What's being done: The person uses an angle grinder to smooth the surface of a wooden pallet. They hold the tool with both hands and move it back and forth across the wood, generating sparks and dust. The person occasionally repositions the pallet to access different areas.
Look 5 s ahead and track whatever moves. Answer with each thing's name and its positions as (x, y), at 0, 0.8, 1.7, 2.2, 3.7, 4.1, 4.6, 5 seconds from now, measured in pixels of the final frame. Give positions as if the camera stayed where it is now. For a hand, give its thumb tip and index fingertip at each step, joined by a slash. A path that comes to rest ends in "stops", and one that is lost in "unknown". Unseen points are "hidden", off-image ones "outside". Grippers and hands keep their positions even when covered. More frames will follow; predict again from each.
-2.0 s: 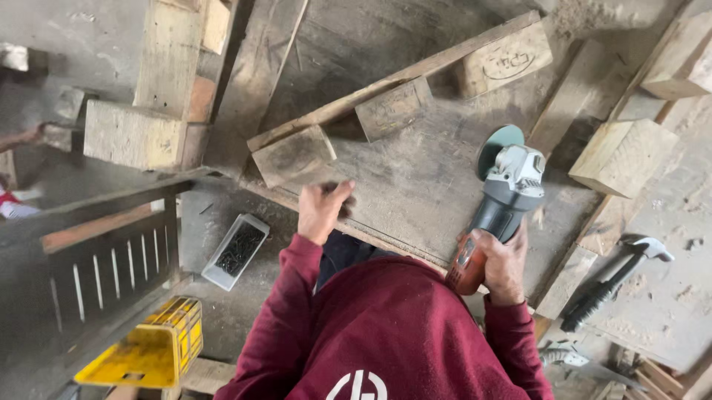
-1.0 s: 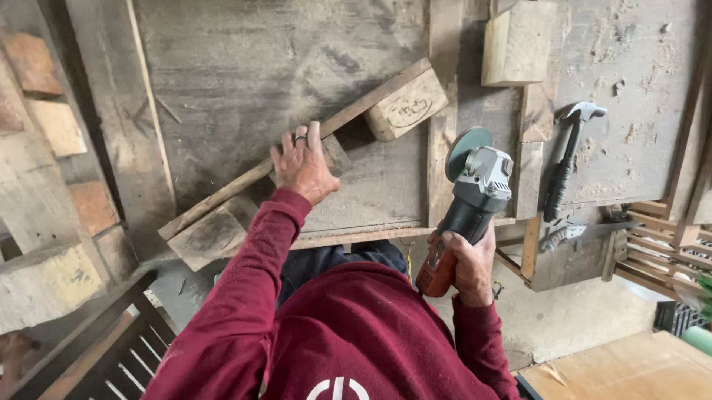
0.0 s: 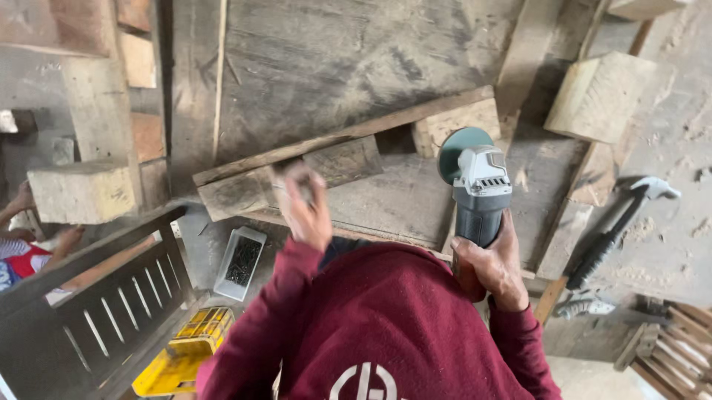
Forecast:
angle grinder with green disc: (481, 204) (349, 183) (389, 174) (448, 163) (477, 168) (492, 164) (505, 147) (498, 142)
left hand: (321, 179)/(307, 170) (370, 194)/(372, 184) (412, 185)/(413, 177) (472, 180)/(472, 172) (506, 185)/(501, 176) (520, 174)/(516, 163) (529, 174)/(528, 170) (520, 177)/(516, 171)
right hand: (457, 240)/(477, 199) (365, 237)/(373, 168) (397, 225)/(414, 156) (446, 215)/(479, 155) (471, 217)/(503, 155) (479, 207)/(514, 153) (494, 201)/(531, 154) (489, 197)/(522, 153)

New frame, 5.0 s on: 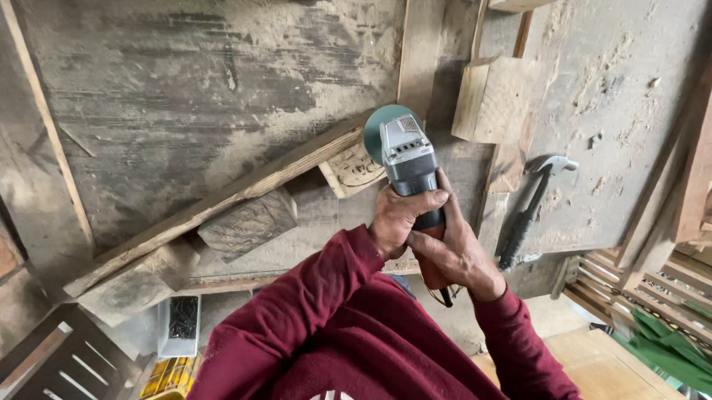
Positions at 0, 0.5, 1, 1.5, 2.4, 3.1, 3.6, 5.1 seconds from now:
angle grinder with green disc: (413, 178) (392, 215) (377, 198) (387, 220) (374, 221) (385, 226) (380, 228) (415, 226)
left hand: (441, 214)/(437, 203) (419, 224)/(418, 209) (407, 229)/(406, 217) (416, 232)/(413, 216) (405, 230)/(402, 214) (415, 251)/(414, 237) (410, 248)/(407, 235) (442, 247)/(438, 228)
right hand: (415, 246)/(439, 182) (393, 269)/(416, 195) (387, 267)/(405, 199) (391, 270)/(411, 199) (385, 271)/(399, 197) (394, 288)/(413, 218) (386, 288)/(403, 216) (423, 280)/(441, 211)

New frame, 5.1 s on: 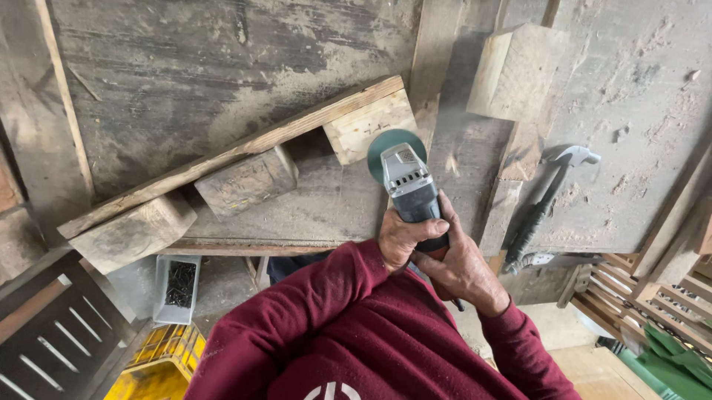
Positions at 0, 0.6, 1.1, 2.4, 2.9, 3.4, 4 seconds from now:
angle grinder with green disc: (415, 202) (457, 182) (422, 189) (408, 190) (418, 164) (423, 170) (416, 182)
left hand: (441, 226)/(439, 207) (481, 214)/(481, 202) (455, 204)/(452, 190) (442, 203)/(438, 187) (446, 205)/(448, 196) (450, 192)/(447, 177) (442, 210)/(444, 192)
right hand: (417, 258)/(445, 190) (447, 243)/(485, 178) (420, 240)/(451, 171) (412, 245)/(433, 168) (418, 236)/(449, 165) (420, 225)/(454, 155) (411, 242)/(450, 173)

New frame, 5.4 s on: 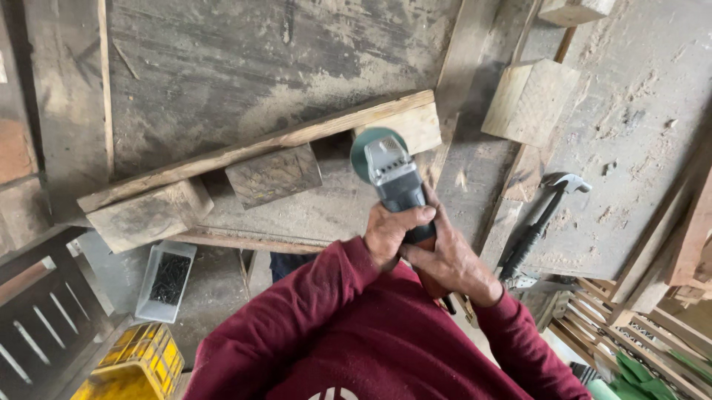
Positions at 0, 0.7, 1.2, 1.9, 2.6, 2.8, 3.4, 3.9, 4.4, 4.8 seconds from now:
angle grinder with green disc: (399, 191) (462, 161) (421, 212) (453, 208) (312, 232) (307, 226) (237, 215) (255, 206) (308, 239) (308, 230)
left hand: (431, 223)/(428, 212) (486, 187)/(485, 177) (448, 237)/(445, 221) (477, 239)/(476, 220) (335, 257)/(337, 242) (331, 256)/(335, 237) (263, 235)/(271, 219) (282, 224)/(290, 209) (337, 258)/(339, 243) (336, 256)/(337, 241)
right hand: (408, 258)/(424, 191) (458, 220)/(490, 160) (424, 270)/(450, 206) (447, 267)/(478, 206) (308, 293)/(343, 227) (305, 292)/(338, 221) (252, 276)/(261, 201) (263, 269)/(275, 195) (309, 295)/(331, 227) (306, 293)/(330, 224)

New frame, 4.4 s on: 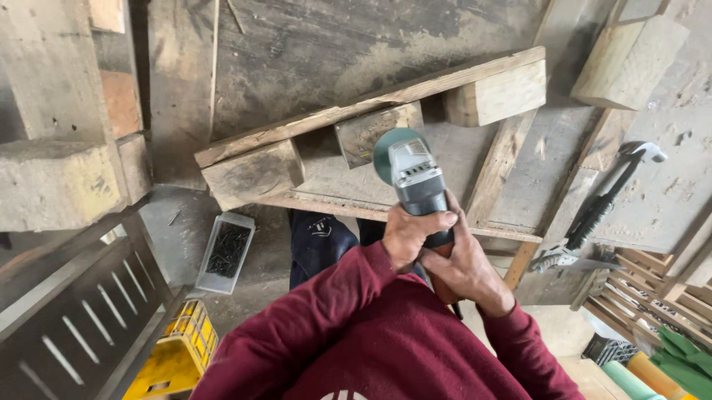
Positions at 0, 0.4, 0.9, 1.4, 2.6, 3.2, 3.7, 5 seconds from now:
angle grinder with green disc: (421, 193) (425, 184) (436, 181) (437, 167) (400, 216) (404, 217) (404, 220) (396, 211)
left hand: (454, 213)/(450, 199) (456, 210)/(452, 196) (465, 203)/(462, 189) (465, 202)/(463, 193) (426, 235)/(423, 218) (432, 241)/(428, 219) (430, 242)/(427, 223) (424, 234)/(422, 213)
right hand: (421, 250)/(447, 182) (425, 245)/(447, 179) (431, 235)/(458, 172) (437, 232)/(461, 170) (413, 273)/(428, 202) (415, 276)/(435, 206) (414, 276)/(430, 208) (407, 268)/(424, 198)

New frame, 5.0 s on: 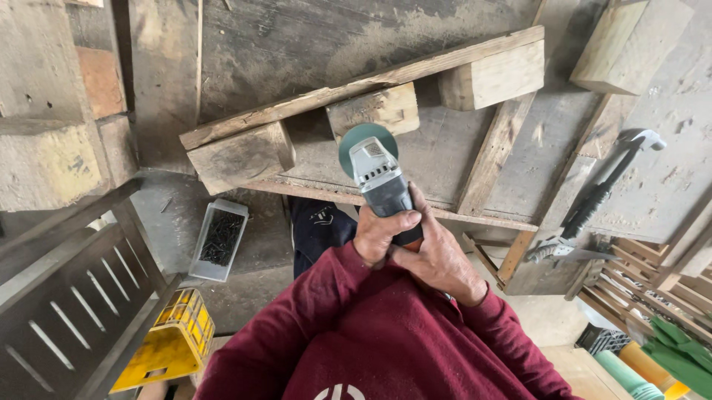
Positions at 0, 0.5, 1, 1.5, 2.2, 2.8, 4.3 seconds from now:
angle grinder with green disc: (387, 194) (412, 183) (401, 176) (396, 160) (399, 170) (377, 165) (372, 162)
left hand: (414, 217)/(413, 197) (437, 209)/(435, 192) (430, 204)/(429, 189) (425, 196)/(425, 181) (429, 194)/(427, 179) (408, 192)/(407, 181) (405, 198)/(404, 184)
right hand: (397, 252)/(415, 181) (412, 241)/(443, 174) (397, 240)/(433, 172) (397, 227)/(420, 161) (393, 226)/(422, 158) (381, 231)/(398, 164) (383, 236)/(399, 166)

